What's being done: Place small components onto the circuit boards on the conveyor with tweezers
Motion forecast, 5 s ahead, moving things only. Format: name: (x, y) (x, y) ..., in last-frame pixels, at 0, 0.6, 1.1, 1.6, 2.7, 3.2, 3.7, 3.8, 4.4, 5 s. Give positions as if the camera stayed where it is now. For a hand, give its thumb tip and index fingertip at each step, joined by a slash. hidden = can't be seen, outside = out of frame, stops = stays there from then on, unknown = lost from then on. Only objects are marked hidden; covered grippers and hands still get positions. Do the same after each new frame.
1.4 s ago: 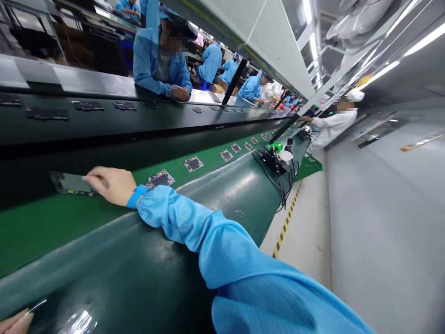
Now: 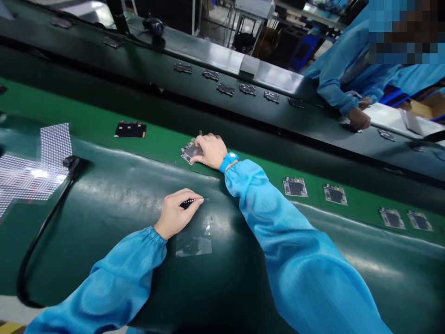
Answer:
metal tweezers: (202, 135) (225, 184) (224, 187) (224, 187) (229, 152) (235, 156) (239, 167) (234, 171) (225, 149) (213, 130)
black circuit board: (192, 152) (269, 176) stops
black circuit board: (131, 130) (131, 130) (131, 130) (131, 130) (131, 130) (131, 130) (131, 130) (131, 130) (131, 130) (207, 142)
right hand: (191, 160)/(196, 147) (216, 190)/(214, 187) (213, 192)/(213, 189) (213, 192)/(213, 190) (217, 153)/(223, 153) (224, 159)/(227, 158) (232, 162)/(226, 160) (228, 169)/(221, 166) (219, 150)/(213, 149) (196, 149)/(199, 133)

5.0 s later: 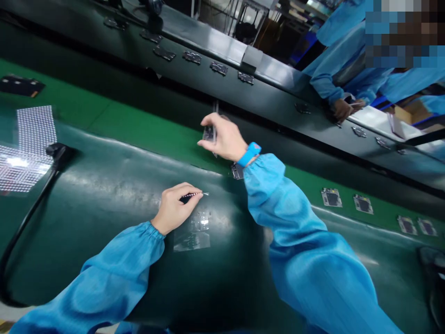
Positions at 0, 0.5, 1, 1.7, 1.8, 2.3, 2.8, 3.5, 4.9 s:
metal tweezers: (216, 122) (232, 173) (227, 184) (242, 152) (242, 145) (236, 144) (240, 148) (223, 192) (223, 197)
black circuit board: (209, 135) (225, 158) stops
left hand: (201, 194)/(203, 196) (201, 194)/(202, 195) (200, 194)/(201, 196) (200, 195)/(201, 196) (200, 195)/(201, 196) (200, 196)/(201, 197) (199, 196)/(200, 198) (200, 195)/(201, 195) (201, 195)/(201, 184)
right hand: (197, 142)/(200, 125) (223, 172)/(216, 174) (211, 190)/(212, 188) (229, 150)/(231, 154) (228, 143)/(231, 146) (223, 142)/(228, 145) (227, 148)/(232, 149) (207, 197)/(208, 192) (211, 195)/(210, 198)

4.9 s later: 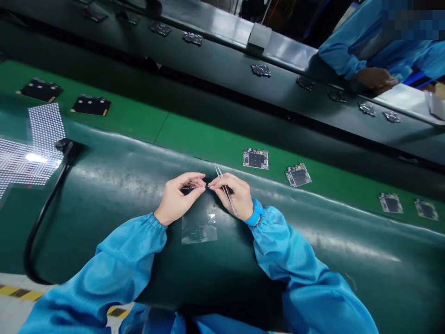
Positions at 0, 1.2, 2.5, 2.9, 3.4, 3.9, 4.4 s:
metal tweezers: (226, 189) (241, 173) (230, 168) (230, 168) (236, 156) (227, 184) (227, 186)
left hand: (204, 187)/(204, 177) (206, 189)/(204, 170) (206, 193)/(206, 169) (207, 193)/(206, 170) (202, 186)/(200, 167) (199, 187)/(205, 173) (199, 186)/(201, 171)
right hand: (214, 187)/(213, 190) (230, 168)/(221, 165) (211, 170)/(217, 169) (211, 170)/(217, 169) (220, 154)/(224, 152) (206, 184)/(209, 181) (204, 185)/(209, 183)

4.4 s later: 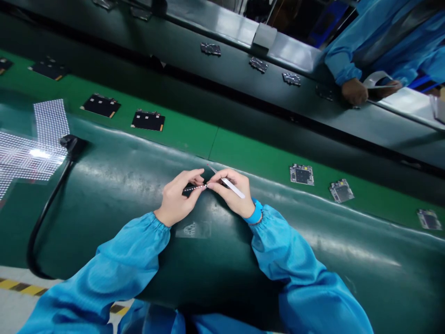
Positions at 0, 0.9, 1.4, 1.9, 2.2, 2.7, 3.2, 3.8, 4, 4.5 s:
metal tweezers: (229, 186) (231, 181) (203, 132) (215, 119) (225, 125) (262, 131) (259, 136) (250, 133) (252, 134) (261, 139)
black circuit board: (148, 121) (148, 121) (148, 121) (192, 128) (220, 134) (253, 150) stops
left hand: (202, 185)/(204, 171) (203, 182)/(204, 181) (207, 185)/(208, 185) (207, 185)/(208, 186) (206, 186)/(207, 186) (205, 187)/(206, 187) stops
right hand: (207, 184)/(212, 182) (214, 181)/(216, 179) (191, 139)/(190, 133) (198, 135)/(203, 121) (213, 141)/(215, 123) (266, 122)/(246, 128) (250, 134)/(248, 136) (241, 132)/(247, 133) (242, 132)/(248, 134) (249, 139)/(253, 139)

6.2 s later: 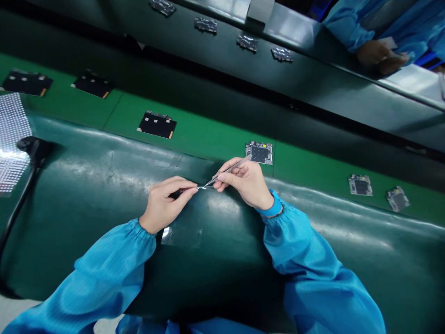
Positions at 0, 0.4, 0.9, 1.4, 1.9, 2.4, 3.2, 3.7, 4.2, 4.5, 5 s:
metal tweezers: (227, 171) (241, 158) (201, 117) (216, 111) (217, 119) (229, 165) (226, 169) (225, 169) (250, 136) (245, 125) (248, 127)
black circuit board: (157, 125) (157, 125) (157, 125) (180, 124) (176, 134) (249, 152) stops
right hand: (215, 175)/(219, 173) (229, 156)/(224, 154) (190, 135)/(189, 125) (198, 132)/(205, 115) (201, 123)/(198, 118) (214, 173)/(218, 169) (210, 177)/(217, 174) (208, 178)/(215, 177) (231, 137)/(239, 141) (227, 126)/(237, 128) (231, 130)/(239, 131)

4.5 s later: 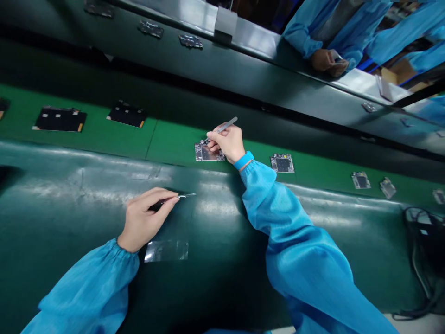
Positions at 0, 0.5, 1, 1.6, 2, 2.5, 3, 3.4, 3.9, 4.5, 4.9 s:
metal tweezers: (221, 129) (224, 131) (231, 135) (208, 161) (182, 123) (195, 108) (140, 123) (107, 100) (201, 164) (200, 175) (210, 161)
black circuit board: (127, 114) (127, 114) (127, 114) (127, 114) (127, 114) (175, 119) (182, 129) (187, 137) (193, 145) stops
black circuit board: (60, 119) (60, 119) (60, 119) (60, 119) (60, 119) (60, 119) (102, 129) (94, 124) (100, 139) stops
right hand: (204, 131)/(214, 132) (209, 135)/(217, 135) (216, 139)/(224, 139) (192, 169)/(192, 165) (168, 135)/(172, 124) (180, 128)/(181, 106) (134, 136)/(133, 123) (89, 119)/(92, 98) (188, 173)/(193, 168) (182, 185)/(190, 181) (193, 165)/(201, 163)

